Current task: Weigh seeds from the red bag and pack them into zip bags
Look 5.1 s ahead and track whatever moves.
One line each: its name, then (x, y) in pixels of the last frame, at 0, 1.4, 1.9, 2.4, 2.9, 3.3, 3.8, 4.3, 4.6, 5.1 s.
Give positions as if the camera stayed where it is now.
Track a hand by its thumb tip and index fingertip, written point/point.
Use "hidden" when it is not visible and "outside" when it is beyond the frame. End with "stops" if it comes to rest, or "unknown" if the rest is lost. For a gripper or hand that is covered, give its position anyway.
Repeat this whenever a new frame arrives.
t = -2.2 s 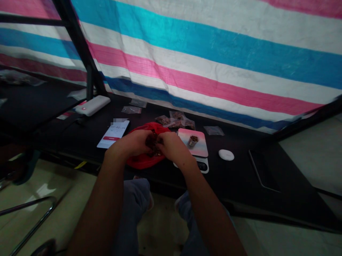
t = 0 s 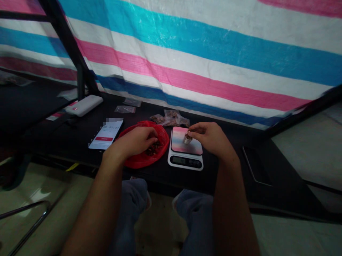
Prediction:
small clear zip bag: (171, 114) (171, 114) (171, 114) (171, 114) (171, 114) (171, 114) (171, 114) (190, 109) (178, 118) (174, 134)
left hand: (156, 138)/(157, 140) (166, 139)/(167, 138) (186, 130)/(189, 130) (188, 128)/(192, 127) (141, 161)/(148, 144) (146, 166)/(149, 156) (156, 160)/(164, 144) (180, 129)/(175, 108) (186, 126)/(181, 112) (181, 141)/(176, 127)
right hand: (189, 133)/(186, 133) (193, 132)/(186, 128) (197, 131)/(191, 127) (200, 130)/(195, 128) (216, 126)/(211, 124) (207, 120)/(203, 119) (176, 119)/(182, 118) (192, 102)/(194, 111) (184, 111)/(185, 125) (189, 139)/(192, 128)

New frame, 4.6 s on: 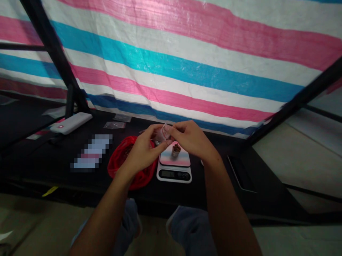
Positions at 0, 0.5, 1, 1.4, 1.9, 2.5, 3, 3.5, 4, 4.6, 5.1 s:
small clear cup: (176, 151) (176, 152) (176, 150) (177, 152) (173, 150) (171, 146) (173, 147) (182, 148) (177, 152) stops
small clear zip bag: (164, 134) (162, 149) (165, 151) (166, 152) (165, 152) (166, 148) (166, 149) (163, 148) (164, 146) (168, 150) (170, 149)
left hand: (171, 140)/(166, 128) (168, 155)/(165, 141) (170, 158)/(169, 144) (171, 160)/(173, 146) (175, 159)/(174, 144) (174, 155)/(174, 143) (175, 154)/(174, 144) (162, 159)/(169, 143) (173, 151)/(166, 135) (166, 142)/(167, 143) (167, 142)/(167, 142)
right hand: (168, 127)/(170, 140) (177, 153)/(179, 142) (177, 154)/(174, 149) (174, 158)/(168, 148) (175, 152)/(168, 146) (171, 145)/(167, 137) (174, 149)/(172, 137) (181, 152)/(178, 140) (176, 148)/(176, 144) (178, 146)/(178, 147) (177, 144)/(177, 147)

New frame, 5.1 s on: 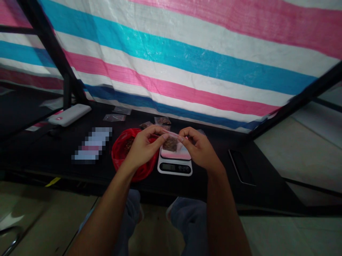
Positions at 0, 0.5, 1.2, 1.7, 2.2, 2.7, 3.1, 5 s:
red plastic bag of seeds: (134, 154) (134, 154) (134, 154) (134, 154) (134, 154) (127, 148) (134, 149) (135, 153)
small clear zip bag: (171, 142) (169, 143) (169, 143) (168, 142) (186, 115) (175, 123) stops
left hand: (167, 134)/(168, 135) (166, 133)/(165, 137) (171, 137)/(169, 139) (168, 135)/(167, 138) (141, 129)/(134, 115) (134, 122)/(140, 120) (121, 125)/(133, 124) unknown
right hand: (178, 137)/(178, 140) (178, 138)/(178, 140) (174, 138)/(175, 141) (173, 137)/(173, 140) (191, 115)/(190, 115) (134, 174)/(134, 159) (157, 167)/(154, 167) (141, 146)/(138, 148)

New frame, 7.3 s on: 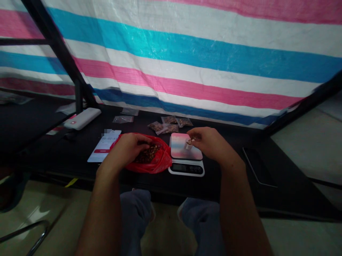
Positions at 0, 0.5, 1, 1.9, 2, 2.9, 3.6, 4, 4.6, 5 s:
left hand: (149, 146)/(155, 143) (151, 144)/(156, 141) (169, 139)/(174, 135) (191, 141)/(199, 140) stops
right hand: (191, 141)/(185, 137) (192, 138)/(185, 133) (195, 129)/(191, 127) (203, 129)/(199, 127) (203, 129)/(199, 128) (200, 138)/(196, 136) (191, 135)/(184, 131) (149, 150)/(146, 148) (153, 146)/(150, 151) (167, 140)/(160, 139)

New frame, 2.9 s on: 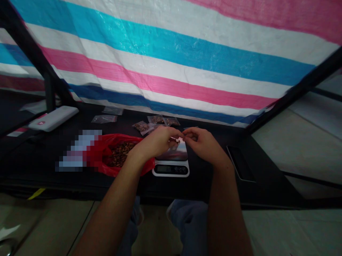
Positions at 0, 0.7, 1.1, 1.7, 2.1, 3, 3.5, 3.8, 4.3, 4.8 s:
right hand: (185, 138)/(180, 136) (174, 135)/(168, 131) (131, 152)/(129, 149) (136, 148)/(133, 153) (150, 141)/(143, 140) (176, 141)/(169, 141) (175, 142)/(170, 140) (175, 141)/(169, 137) (180, 134)/(172, 132) (182, 138)/(176, 136)

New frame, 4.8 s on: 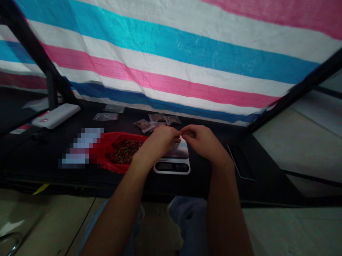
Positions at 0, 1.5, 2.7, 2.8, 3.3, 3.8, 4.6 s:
left hand: (178, 138)/(182, 140) (176, 138)/(179, 136) (164, 141)/(170, 143) (163, 139)/(169, 141) (158, 136)/(163, 135) stops
right hand: (183, 136)/(178, 134) (182, 139)/(178, 138) (174, 149)/(172, 151) (172, 151)/(171, 151) (164, 156)/(165, 152) (169, 155)/(168, 152) (175, 153)/(174, 153)

